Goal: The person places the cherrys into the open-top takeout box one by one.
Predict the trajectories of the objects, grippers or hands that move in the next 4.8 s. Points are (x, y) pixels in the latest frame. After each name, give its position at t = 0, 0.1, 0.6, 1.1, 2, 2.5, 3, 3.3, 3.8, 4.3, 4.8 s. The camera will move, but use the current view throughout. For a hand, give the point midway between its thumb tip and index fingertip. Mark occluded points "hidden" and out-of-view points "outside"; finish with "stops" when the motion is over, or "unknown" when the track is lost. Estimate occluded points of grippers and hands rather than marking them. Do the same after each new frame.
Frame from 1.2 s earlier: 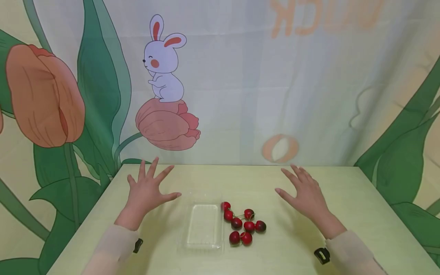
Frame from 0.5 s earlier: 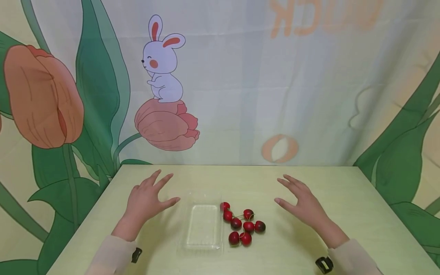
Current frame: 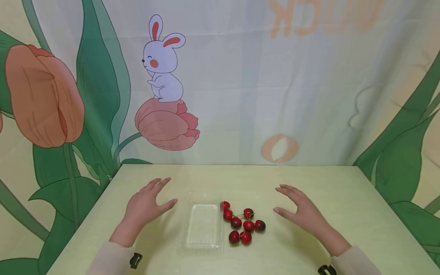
red cherry: (260, 226) (260, 226) (260, 226) (260, 226) (260, 226) (260, 225) (261, 223) (266, 221) (272, 220) (275, 213) (270, 209)
left hand: (176, 185) (176, 186) (178, 193) (180, 199) (185, 204) stops
right hand: (271, 193) (270, 196) (266, 205) (262, 211) (256, 218) (255, 219) (255, 217) (260, 215) (265, 214) (268, 208) (264, 205)

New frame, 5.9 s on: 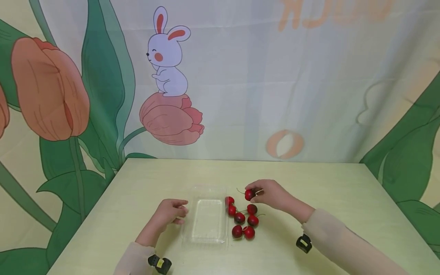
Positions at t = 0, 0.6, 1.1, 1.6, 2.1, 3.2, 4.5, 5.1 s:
red cherry: (250, 194) (235, 193) (221, 195) (213, 196) (211, 197) (208, 202) stops
right hand: (246, 191) (232, 190) (220, 191) (213, 192) (210, 194) (208, 198) (208, 200) (207, 195)

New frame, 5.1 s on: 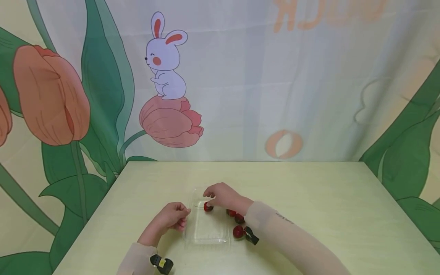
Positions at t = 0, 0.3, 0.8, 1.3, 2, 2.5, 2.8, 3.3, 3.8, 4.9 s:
right hand: (208, 196) (210, 194) (213, 191) (223, 192) (236, 199) (244, 205) (247, 208) (249, 212) (250, 215) (253, 214)

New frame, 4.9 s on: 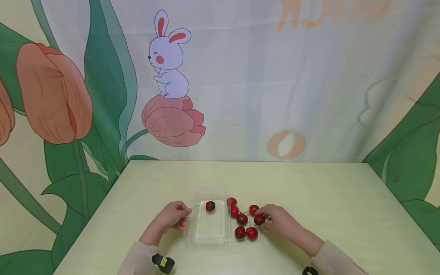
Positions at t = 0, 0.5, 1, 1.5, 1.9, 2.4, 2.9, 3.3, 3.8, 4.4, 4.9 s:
red cherry: (259, 219) (255, 210) (248, 207) (240, 206) (234, 206) (224, 207) (216, 208) (210, 212) (205, 217) (203, 221) (203, 222)
right hand: (255, 215) (251, 207) (245, 203) (238, 202) (232, 201) (224, 202) (216, 205) (210, 208) (206, 212) (204, 216) (204, 217)

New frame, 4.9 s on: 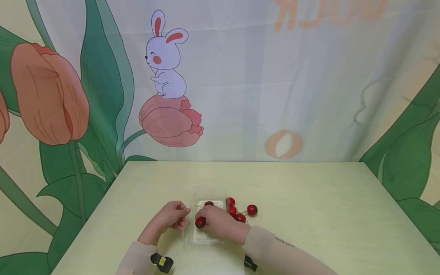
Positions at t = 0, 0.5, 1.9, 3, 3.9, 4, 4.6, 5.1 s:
right hand: (202, 217) (202, 218) (203, 210) (232, 202) (248, 200) (248, 201) (247, 204) (246, 205)

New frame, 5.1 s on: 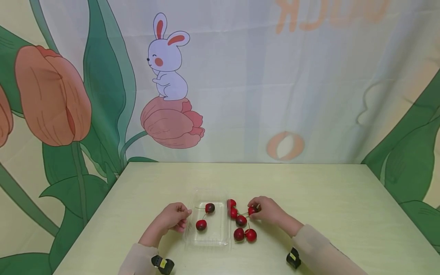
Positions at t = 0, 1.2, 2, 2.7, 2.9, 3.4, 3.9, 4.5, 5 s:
red cherry: (253, 211) (258, 201) (249, 198) (239, 199) (234, 199) (225, 200) (218, 204) (214, 206) (211, 209)
right hand: (247, 207) (251, 199) (245, 195) (235, 196) (232, 196) (223, 197) (216, 200) (211, 203) (209, 207)

